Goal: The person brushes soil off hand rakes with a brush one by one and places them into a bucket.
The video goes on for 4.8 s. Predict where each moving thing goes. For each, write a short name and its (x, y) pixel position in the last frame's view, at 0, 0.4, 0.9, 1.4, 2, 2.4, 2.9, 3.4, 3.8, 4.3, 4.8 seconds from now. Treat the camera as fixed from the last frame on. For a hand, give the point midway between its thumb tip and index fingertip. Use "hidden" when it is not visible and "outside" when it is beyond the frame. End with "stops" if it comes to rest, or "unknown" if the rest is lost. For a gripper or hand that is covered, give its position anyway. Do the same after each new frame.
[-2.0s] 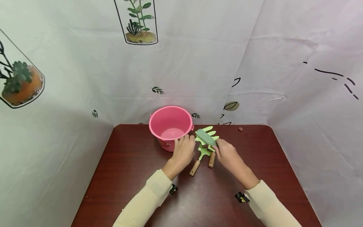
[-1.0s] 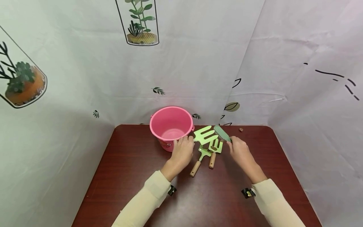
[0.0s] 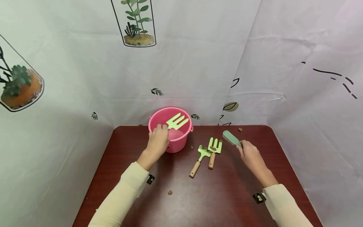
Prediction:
green hand fork with wooden handle: (170, 126) (165, 125) (167, 126) (172, 129) (173, 137) (174, 138) (174, 138) hidden hidden hidden (169, 137)
green scrub brush: (236, 142) (237, 142) (238, 144) (238, 146) stops
left hand: (163, 135) (159, 132) (161, 133) (166, 133) (169, 134) (168, 135) (168, 135) (167, 130) (167, 126) (178, 128) (192, 145)
right hand: (238, 146) (240, 147) (242, 149) (242, 150) (242, 152) stops

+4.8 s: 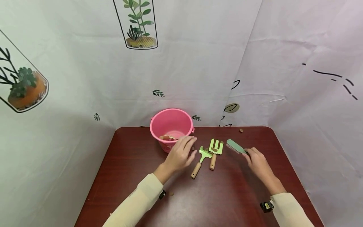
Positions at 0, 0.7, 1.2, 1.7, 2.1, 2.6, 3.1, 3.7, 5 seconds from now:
green hand rake with wooden handle: (200, 162) (201, 161) (201, 161) (200, 160) (197, 161) (196, 159) (194, 156) (194, 152) (197, 138)
green scrub brush: (240, 149) (240, 150) (240, 151) (240, 151) (239, 153) (239, 153) (239, 153) (235, 151) (224, 137)
left hand: (194, 145) (201, 162) (199, 167) (196, 167) (191, 167) (188, 163) (187, 160) (188, 155) (188, 141)
right hand: (244, 154) (243, 154) (242, 156) (243, 156) (242, 157) (242, 158) (242, 158) (238, 155) (226, 141)

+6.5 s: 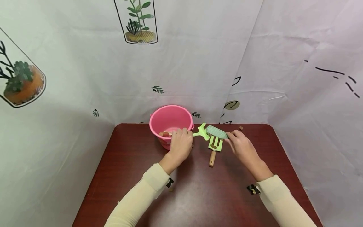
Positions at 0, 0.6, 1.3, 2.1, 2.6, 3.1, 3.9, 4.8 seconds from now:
green scrub brush: (222, 134) (228, 132) (217, 135) (215, 137) (218, 137) (222, 135) (214, 136) (216, 135)
right hand: (225, 138) (230, 136) (219, 139) (218, 140) (220, 140) (226, 138) (217, 139) (220, 138)

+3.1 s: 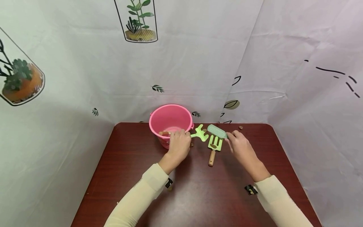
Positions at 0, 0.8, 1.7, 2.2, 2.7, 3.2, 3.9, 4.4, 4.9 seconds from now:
green scrub brush: (222, 134) (214, 136) (216, 135) (218, 134) (224, 133) (218, 134) (213, 138) (215, 137) (224, 134)
right hand: (226, 137) (217, 139) (220, 138) (222, 137) (227, 136) (222, 137) (216, 141) (218, 141) (228, 138)

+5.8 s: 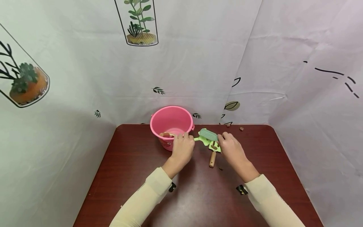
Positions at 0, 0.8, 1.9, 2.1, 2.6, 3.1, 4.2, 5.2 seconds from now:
green hand rake with wooden handle: (196, 139) (192, 137) (197, 146) (197, 146) (199, 146) (197, 143) (197, 144) (188, 134)
green scrub brush: (214, 137) (228, 134) (228, 132) (227, 132) (220, 136) (218, 139) (218, 134) (226, 138)
left hand: (187, 141) (184, 140) (194, 149) (195, 148) (195, 149) (194, 146) (194, 147) (184, 137)
right hand: (217, 141) (232, 138) (231, 136) (230, 136) (223, 140) (220, 144) (220, 139) (229, 143)

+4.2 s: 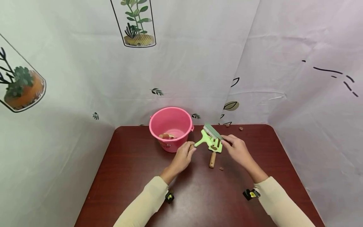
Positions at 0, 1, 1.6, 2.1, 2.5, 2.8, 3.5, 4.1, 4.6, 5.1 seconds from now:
green hand rake with wooden handle: (196, 145) (187, 135) (169, 126) (166, 124) (168, 124) (169, 125) (171, 129) (173, 130) stops
green scrub brush: (217, 135) (225, 139) (233, 140) (235, 140) (237, 141) stops
left hand: (193, 148) (183, 139) (164, 130) (161, 130) (162, 133) (164, 134) (165, 133) (168, 134) stops
right hand: (220, 140) (228, 144) (236, 144) (239, 144) (241, 145) stops

